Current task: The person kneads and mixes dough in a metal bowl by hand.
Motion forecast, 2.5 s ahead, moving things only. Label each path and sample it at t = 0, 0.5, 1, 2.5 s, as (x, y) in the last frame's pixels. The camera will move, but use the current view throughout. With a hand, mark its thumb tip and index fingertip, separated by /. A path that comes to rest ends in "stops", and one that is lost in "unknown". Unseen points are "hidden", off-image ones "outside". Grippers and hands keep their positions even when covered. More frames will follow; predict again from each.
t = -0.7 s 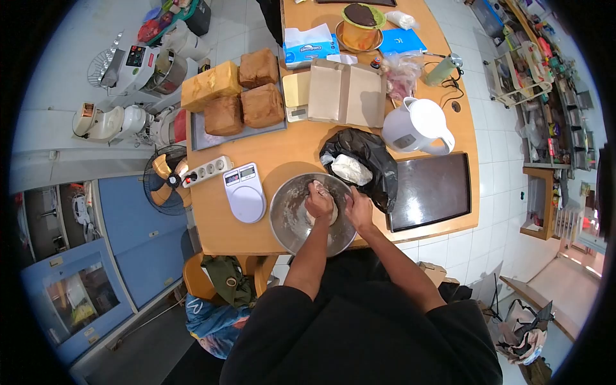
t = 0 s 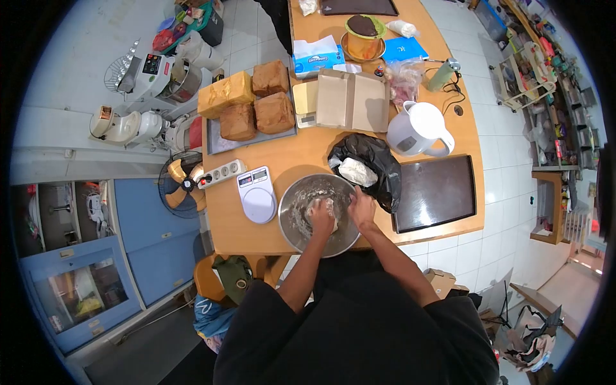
lump of pale dough: (323, 212) (323, 231) (331, 218) (330, 233)
left hand: (331, 205)/(324, 200) (314, 220)/(307, 218) (340, 207)/(330, 204) (348, 237)/(339, 221)
right hand: (353, 196)/(355, 192) (354, 200)/(356, 192) (355, 203)/(357, 199) (358, 210)/(362, 202)

